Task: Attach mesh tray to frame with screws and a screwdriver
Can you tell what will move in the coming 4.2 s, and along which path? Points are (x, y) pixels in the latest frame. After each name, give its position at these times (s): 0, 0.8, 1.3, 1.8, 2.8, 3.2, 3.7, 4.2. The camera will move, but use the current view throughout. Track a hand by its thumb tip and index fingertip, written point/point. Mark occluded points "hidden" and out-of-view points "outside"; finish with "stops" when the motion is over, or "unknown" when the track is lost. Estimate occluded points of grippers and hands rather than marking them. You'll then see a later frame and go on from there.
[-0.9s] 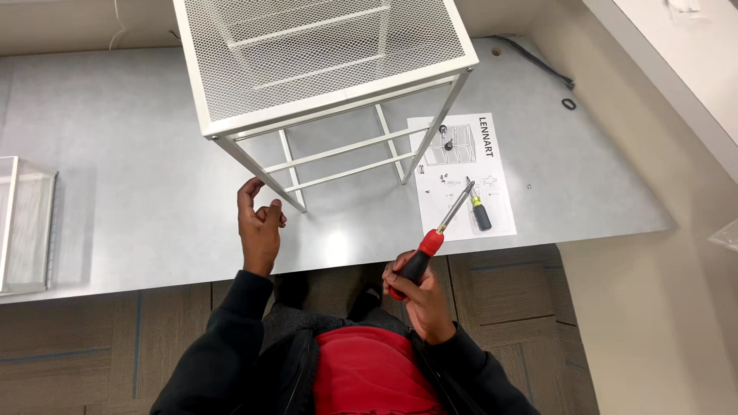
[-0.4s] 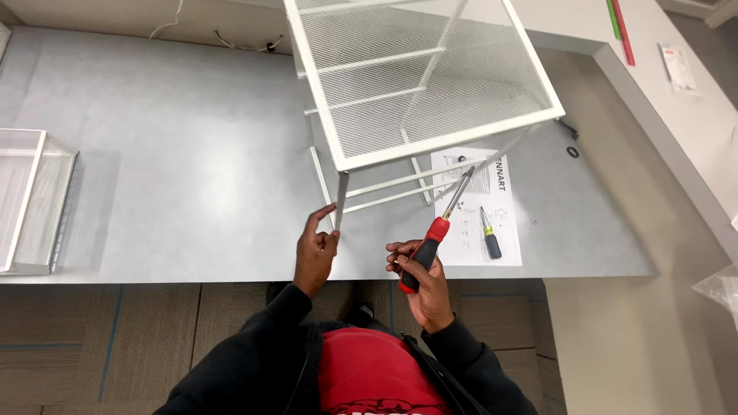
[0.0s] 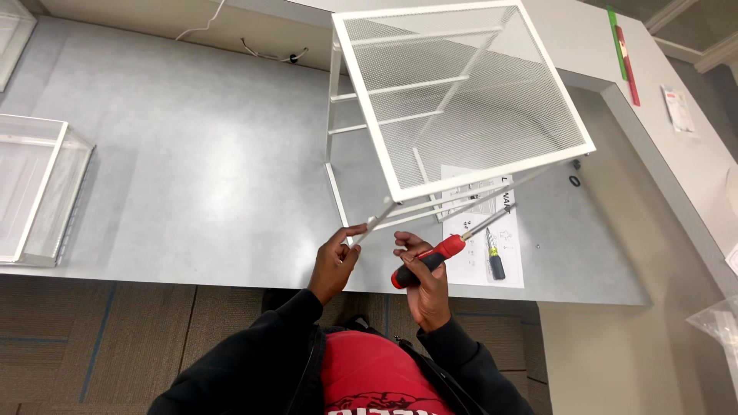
white metal frame with mesh top: (427, 136) (430, 146) (437, 140) (409, 160) (358, 160) (361, 169) (352, 170) (348, 168)
red and black screwdriver: (452, 246) (439, 258) (504, 247) (558, 180) (460, 195) (470, 211) (445, 257) (430, 252)
left hand: (355, 247)/(363, 230) (317, 137)/(331, 146) (323, 160)/(337, 180) (295, 186)/(303, 207) (285, 158)/(293, 167) (290, 160)/(296, 170) (290, 165)/(297, 174) (285, 164)/(291, 172)
right hand: (403, 253)/(406, 258) (419, 242)/(429, 245) (491, 221)/(497, 235) (527, 164)/(541, 173) (444, 182)/(446, 191) (467, 196)/(455, 200) (437, 261)/(444, 257) (424, 261)/(434, 253)

